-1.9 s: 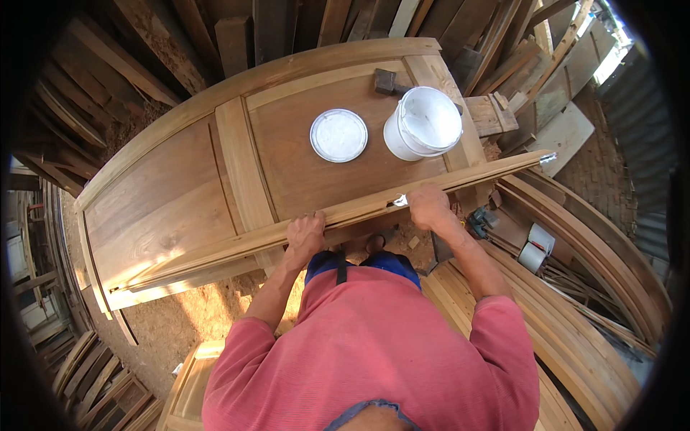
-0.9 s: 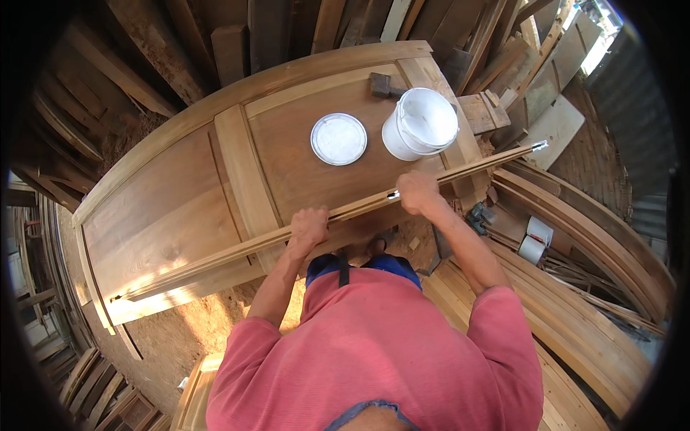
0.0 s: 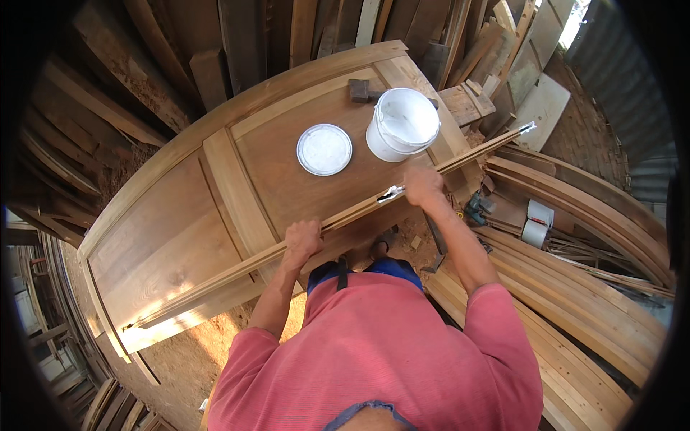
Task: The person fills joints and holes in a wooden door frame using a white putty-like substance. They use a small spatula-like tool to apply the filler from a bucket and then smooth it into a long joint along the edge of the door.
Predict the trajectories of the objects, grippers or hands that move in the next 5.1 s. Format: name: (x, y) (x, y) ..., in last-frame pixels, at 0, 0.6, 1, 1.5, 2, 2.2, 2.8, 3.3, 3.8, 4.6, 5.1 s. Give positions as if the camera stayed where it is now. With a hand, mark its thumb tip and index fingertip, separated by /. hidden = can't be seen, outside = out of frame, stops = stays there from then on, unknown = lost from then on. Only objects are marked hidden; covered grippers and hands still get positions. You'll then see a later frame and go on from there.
small wooden spatula stick: (398, 190) (408, 194) (402, 201) (404, 197) (392, 207) (401, 204) (399, 201) (402, 190) (414, 186) (426, 129) (388, 124)
right hand: (409, 188)/(411, 187) (421, 202)/(421, 199) (418, 214)/(418, 208) (416, 210)/(412, 208) (403, 219)/(400, 217) (412, 218)/(409, 216) (412, 207)/(415, 201) (409, 186)/(414, 188) (429, 187)/(430, 188) (440, 141)/(439, 131) (393, 127)/(390, 123)

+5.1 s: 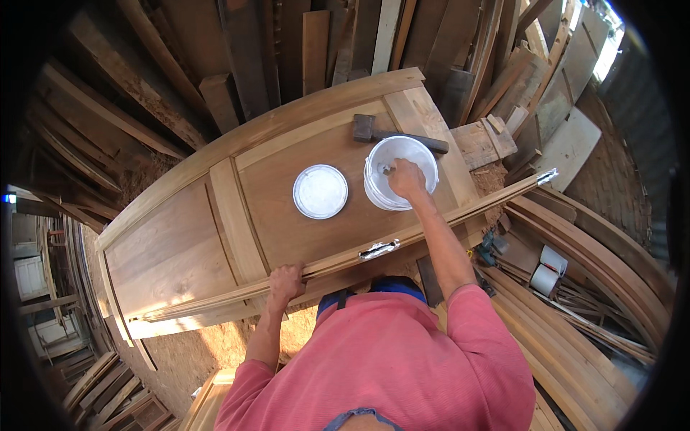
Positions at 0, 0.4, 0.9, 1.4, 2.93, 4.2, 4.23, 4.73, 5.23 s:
small wooden spatula stick: (388, 169) (391, 167) (415, 189) (391, 250) (391, 242) (375, 248) (375, 246) (388, 241) (386, 244)
right hand: (393, 174)/(392, 167) (395, 174)/(395, 166) (426, 206)/(425, 189) (403, 262)/(403, 248) (403, 240)/(406, 238) (387, 250)/(390, 246) (386, 249)/(389, 246) (395, 240)/(400, 241) (395, 247)/(400, 246)

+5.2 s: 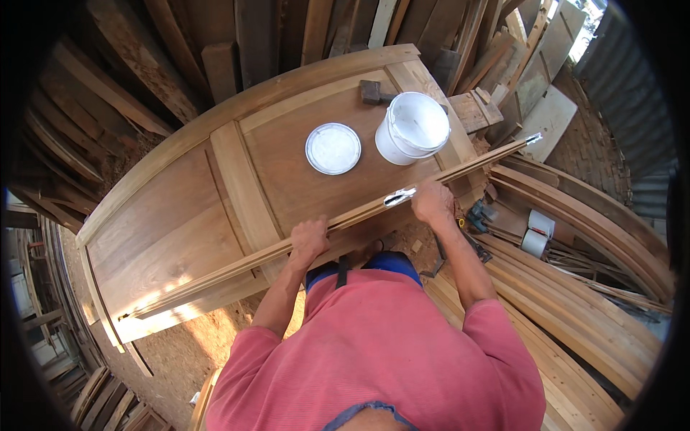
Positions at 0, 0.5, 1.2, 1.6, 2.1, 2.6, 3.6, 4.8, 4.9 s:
small wooden spatula stick: (408, 193) (403, 207) (396, 200) (401, 196) (415, 208) (420, 207) (414, 210) (395, 215) (398, 214)
right hand: (418, 194)/(421, 195) (412, 212)/(413, 211) (406, 202)/(409, 202) (412, 199)/(414, 199) (426, 218)/(428, 216) (430, 216)/(424, 218) (424, 220)/(419, 221) (409, 224)/(403, 226) (409, 226)/(402, 229)

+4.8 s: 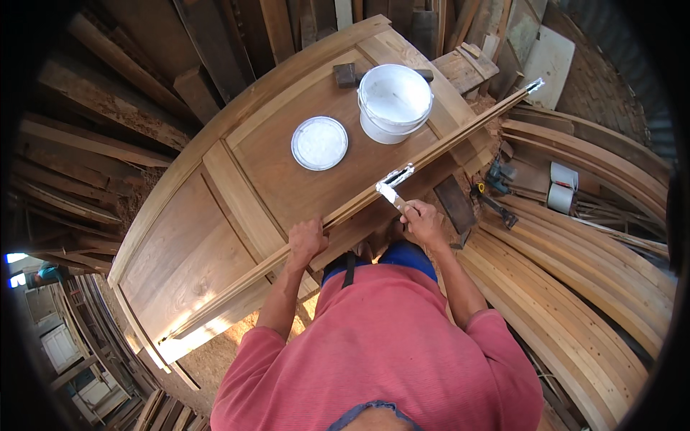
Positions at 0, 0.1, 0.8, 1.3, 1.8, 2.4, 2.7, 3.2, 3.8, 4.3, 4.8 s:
small wooden spatula stick: (394, 198) (395, 197) (402, 189) (412, 179) (419, 179) (424, 173) (422, 171) (420, 168) (402, 172) (388, 180) (396, 195)
left hand: (324, 232)/(319, 222) (323, 233)/(319, 223) (324, 236)/(321, 226) (322, 233)/(320, 224) (324, 234)/(320, 223) (324, 233)/(320, 223) (324, 233)/(320, 223) (324, 233)/(322, 223) (325, 233)/(323, 225) (326, 232)/(323, 224) (332, 236)/(330, 231)
right hand: (409, 205)/(404, 208) (409, 207)/(403, 211) (414, 201)/(407, 204) (423, 195)/(419, 191) (425, 196)/(431, 185) (434, 189)/(436, 177) (432, 187)/(434, 177) (435, 175)/(436, 175) (415, 172)/(414, 167) (403, 175)/(402, 173) (408, 197)/(408, 195)

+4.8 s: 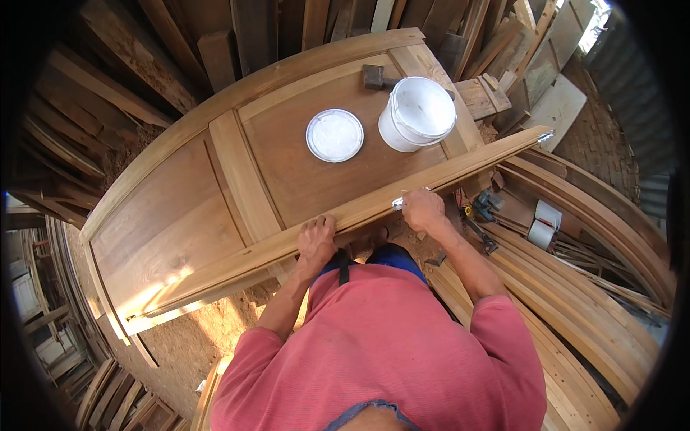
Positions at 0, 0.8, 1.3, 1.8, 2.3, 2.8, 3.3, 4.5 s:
small wooden spatula stick: (400, 201) (393, 189) (407, 182) (419, 180) (427, 193) (429, 186) (413, 194) (403, 194)
left hand: (329, 231)/(328, 226) (323, 225)/(323, 216) (323, 225)/(322, 216) (320, 226)/(320, 215) stops
right hand: (412, 206)/(411, 204) (406, 193)/(406, 188) (420, 177)/(420, 178) (432, 181)/(434, 180) (438, 206)/(436, 205) (440, 197)/(438, 195) (420, 211)/(416, 207) (417, 211)/(411, 208)

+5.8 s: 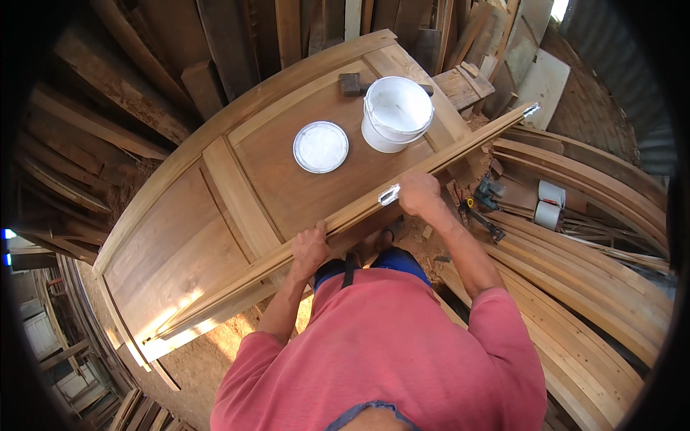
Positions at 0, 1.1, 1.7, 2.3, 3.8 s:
small wooden spatula stick: (395, 191) (408, 182) (401, 199) (392, 192) (417, 189)
right hand: (409, 195)/(408, 192) (419, 187)/(421, 185) (419, 205)/(415, 208) (408, 201)/(408, 200) (429, 197)/(427, 196)

